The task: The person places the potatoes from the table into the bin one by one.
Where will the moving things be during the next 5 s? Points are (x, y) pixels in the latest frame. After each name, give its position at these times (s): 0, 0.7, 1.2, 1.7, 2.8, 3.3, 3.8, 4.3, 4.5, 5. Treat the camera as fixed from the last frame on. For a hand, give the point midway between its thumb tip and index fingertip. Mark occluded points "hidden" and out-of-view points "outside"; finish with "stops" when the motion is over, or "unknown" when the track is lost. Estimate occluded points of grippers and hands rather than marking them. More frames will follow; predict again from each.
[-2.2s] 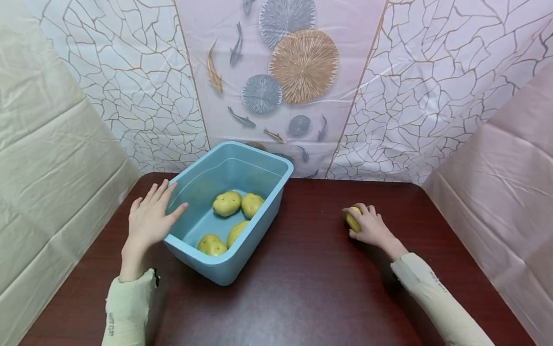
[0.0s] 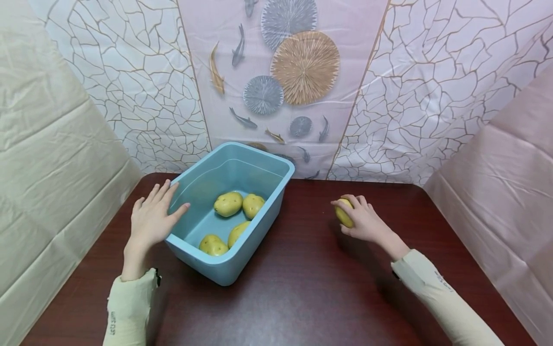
yellow potato: (346, 212) (345, 208) (339, 211) (334, 212) (322, 209) (315, 205) (307, 202) (299, 200) (296, 198) (287, 191)
right hand: (341, 214) (340, 211) (333, 212) (329, 213) (316, 211) (309, 208) (301, 206) (293, 203) (290, 201) (280, 196)

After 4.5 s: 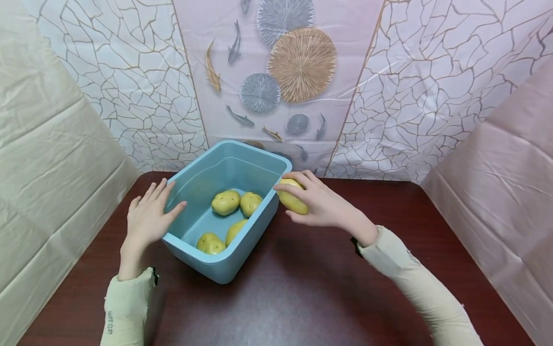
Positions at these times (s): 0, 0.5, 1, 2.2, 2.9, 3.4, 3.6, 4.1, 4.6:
yellow potato: (293, 196) (284, 190) (276, 186) (257, 176) (246, 165) (237, 156) (233, 155) (224, 156) (219, 160)
right hand: (286, 199) (277, 194) (268, 190) (250, 180) (240, 170) (231, 161) (227, 161) (218, 162) (213, 165)

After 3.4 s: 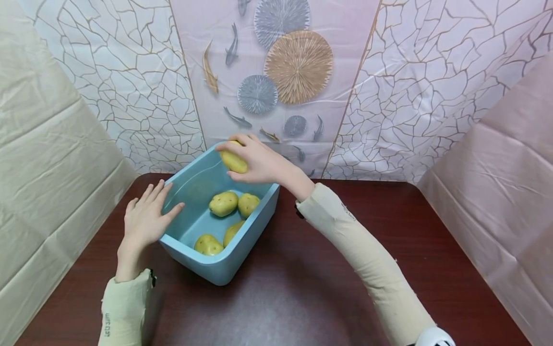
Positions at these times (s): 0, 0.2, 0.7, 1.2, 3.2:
yellow potato: (234, 157) (230, 156) (222, 157) (217, 161) (217, 163)
right hand: (228, 162) (225, 162) (216, 163) (211, 166) (212, 169)

